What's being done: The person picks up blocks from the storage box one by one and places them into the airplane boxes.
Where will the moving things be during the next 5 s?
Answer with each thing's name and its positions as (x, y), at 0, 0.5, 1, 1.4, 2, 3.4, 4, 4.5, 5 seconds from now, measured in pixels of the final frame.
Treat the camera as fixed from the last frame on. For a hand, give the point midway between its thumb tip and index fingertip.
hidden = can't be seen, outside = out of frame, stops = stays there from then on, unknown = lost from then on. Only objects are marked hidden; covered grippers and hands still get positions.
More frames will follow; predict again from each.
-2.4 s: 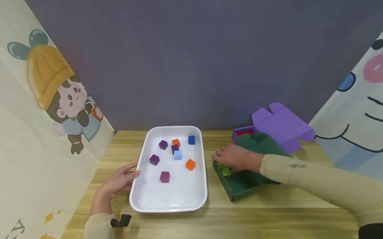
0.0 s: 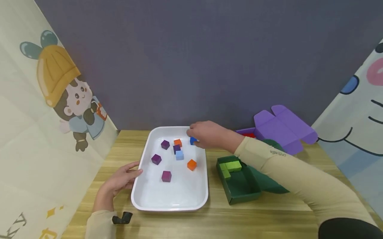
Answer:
orange cube: (178, 142) (178, 142) (176, 142) (179, 143) (184, 144) (231, 171) stops
right hand: (193, 144) (177, 144) (176, 144) (177, 145) (185, 147) (233, 175) (233, 177) stops

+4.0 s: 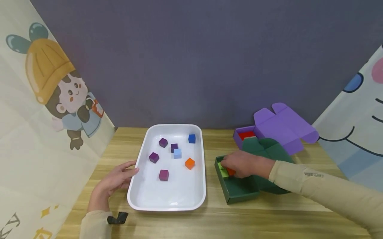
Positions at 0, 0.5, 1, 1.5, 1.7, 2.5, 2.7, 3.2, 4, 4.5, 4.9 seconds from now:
orange cube: (190, 163) (190, 163) (190, 163) (190, 163) (190, 163) (190, 163) (190, 163) (190, 163) (188, 166) (181, 158) (183, 152)
right hand: (233, 174) (232, 175) (231, 174) (233, 171) (228, 163) (184, 153) (184, 154) (188, 162) (187, 163) (181, 161) (182, 154)

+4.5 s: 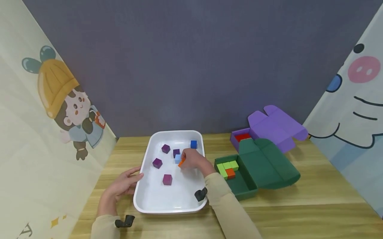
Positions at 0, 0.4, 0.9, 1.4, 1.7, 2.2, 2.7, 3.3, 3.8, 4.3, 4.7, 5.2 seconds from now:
orange cube: (182, 161) (184, 155) (210, 152) (237, 160) (241, 164) (237, 165) (236, 169) (235, 166) (235, 167) (235, 168) stops
right hand: (182, 165) (183, 157) (211, 154) (238, 162) (243, 165) (240, 168) (240, 172) (239, 170) (239, 170) (239, 172) (236, 173) (238, 170)

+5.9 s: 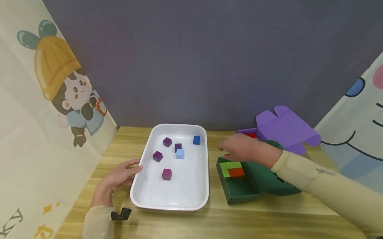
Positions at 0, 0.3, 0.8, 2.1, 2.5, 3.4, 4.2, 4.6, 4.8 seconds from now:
dark purple cube: (168, 142) (168, 142) (168, 142) (167, 136) (183, 148) (232, 176) (229, 178) stops
right hand: (225, 158) (203, 150) (169, 142) (167, 139) (184, 153) (233, 180) (224, 177) (224, 180) (225, 182)

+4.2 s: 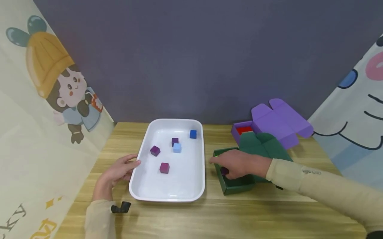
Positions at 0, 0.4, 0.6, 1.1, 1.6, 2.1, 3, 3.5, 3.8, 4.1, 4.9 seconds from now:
dark purple cube: (155, 151) (155, 151) (155, 151) (155, 151) (155, 151) (155, 151) (155, 151) (155, 149) (154, 147) (158, 146) (197, 150)
right hand: (220, 170) (220, 172) (221, 174) (222, 173) (222, 171) (210, 162) (154, 149) (153, 153) (153, 151) (156, 150) (196, 157)

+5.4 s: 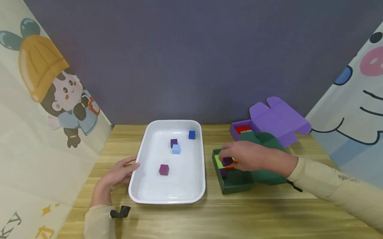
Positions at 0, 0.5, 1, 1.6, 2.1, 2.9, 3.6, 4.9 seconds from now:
dark purple cube: (227, 161) (232, 171) stops
right hand: (229, 168) (235, 174) (234, 174) (235, 174) (235, 170) (232, 172) (234, 170) (194, 145)

